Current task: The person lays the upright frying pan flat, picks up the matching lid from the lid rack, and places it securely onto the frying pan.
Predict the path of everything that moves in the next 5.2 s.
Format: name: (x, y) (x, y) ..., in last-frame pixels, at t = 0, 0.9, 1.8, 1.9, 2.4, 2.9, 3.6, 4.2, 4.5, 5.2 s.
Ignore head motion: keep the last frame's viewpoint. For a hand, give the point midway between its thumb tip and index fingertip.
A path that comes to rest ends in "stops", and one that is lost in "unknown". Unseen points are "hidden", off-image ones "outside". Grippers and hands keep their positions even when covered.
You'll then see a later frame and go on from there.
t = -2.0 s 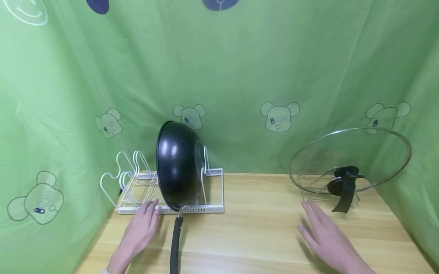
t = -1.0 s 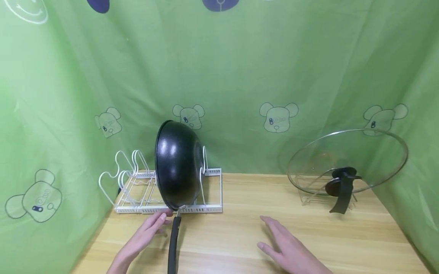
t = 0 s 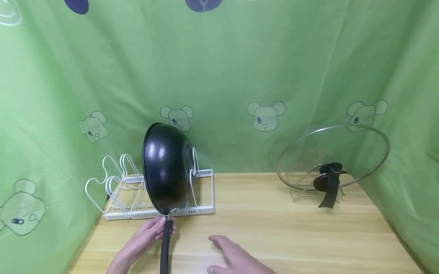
right hand: (220, 249) (186, 260) (174, 261) (174, 261) (171, 261) (168, 264) stops

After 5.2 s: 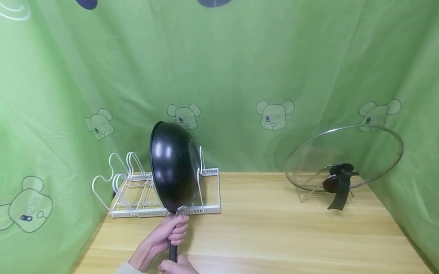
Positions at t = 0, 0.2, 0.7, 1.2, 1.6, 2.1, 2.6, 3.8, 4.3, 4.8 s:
black frying pan: (175, 169) (175, 169) (175, 169) (171, 163) (165, 157) (163, 150) (153, 148) (170, 143) (190, 146) (214, 147)
left hand: (193, 221) (193, 221) (193, 221) (190, 219) (189, 216) (192, 215) (196, 215) (215, 211) (227, 214) (239, 218)
right hand: (176, 267) (177, 266) (176, 268) (175, 269) (177, 267) (182, 263) (186, 258) (205, 245) (218, 251) (227, 252)

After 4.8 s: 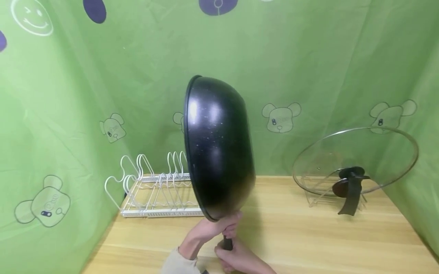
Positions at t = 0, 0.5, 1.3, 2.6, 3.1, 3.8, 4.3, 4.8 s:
black frying pan: (219, 149) (234, 151) (245, 149) (251, 145) (249, 147) (244, 146) stops
left hand: (244, 220) (255, 221) (262, 223) (262, 224) (264, 224) (263, 219) (260, 214) (261, 216)
right hand: (232, 254) (240, 257) (245, 263) (245, 265) (249, 267) stops

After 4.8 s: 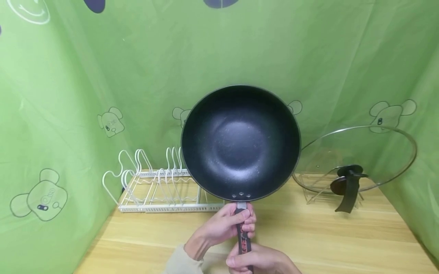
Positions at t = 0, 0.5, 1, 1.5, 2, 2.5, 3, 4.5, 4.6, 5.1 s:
black frying pan: (241, 144) (242, 144) (241, 144) (240, 144) (241, 145) (241, 145) (245, 148) (278, 166) stops
left hand: (260, 212) (260, 214) (257, 213) (259, 216) (260, 218) (260, 219) (262, 222) (279, 248) (280, 248) (280, 243)
right hand: (249, 263) (246, 263) (246, 263) (243, 267) (243, 271) (273, 246) (297, 205) (343, 175) stops

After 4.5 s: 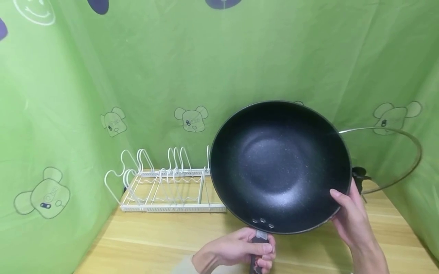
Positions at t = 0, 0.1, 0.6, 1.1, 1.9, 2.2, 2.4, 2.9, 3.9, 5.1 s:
black frying pan: (279, 167) (280, 167) (283, 166) (290, 163) (297, 156) (296, 154) (298, 153) (298, 153) (301, 170) (288, 201)
left hand: (279, 249) (280, 250) (280, 244) (282, 245) (272, 232) (268, 229) (264, 225) (258, 218) (241, 213) (220, 219)
right hand: (344, 176) (344, 176) (345, 176) (354, 178) (360, 181) (359, 181) (361, 181) (358, 182) (371, 182) (354, 183)

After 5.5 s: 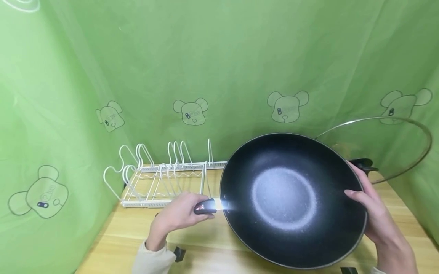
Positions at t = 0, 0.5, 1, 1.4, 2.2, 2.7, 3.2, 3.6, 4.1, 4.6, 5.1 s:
black frying pan: (291, 200) (285, 202) (282, 206) (276, 211) (275, 213) stops
left hand: (222, 213) (220, 212) (218, 208) (217, 206) (217, 206) (219, 207) (222, 205) (221, 205) (219, 202) (216, 204) (216, 205)
right hand: (356, 176) (348, 179) (341, 186) (331, 192) (327, 195) stops

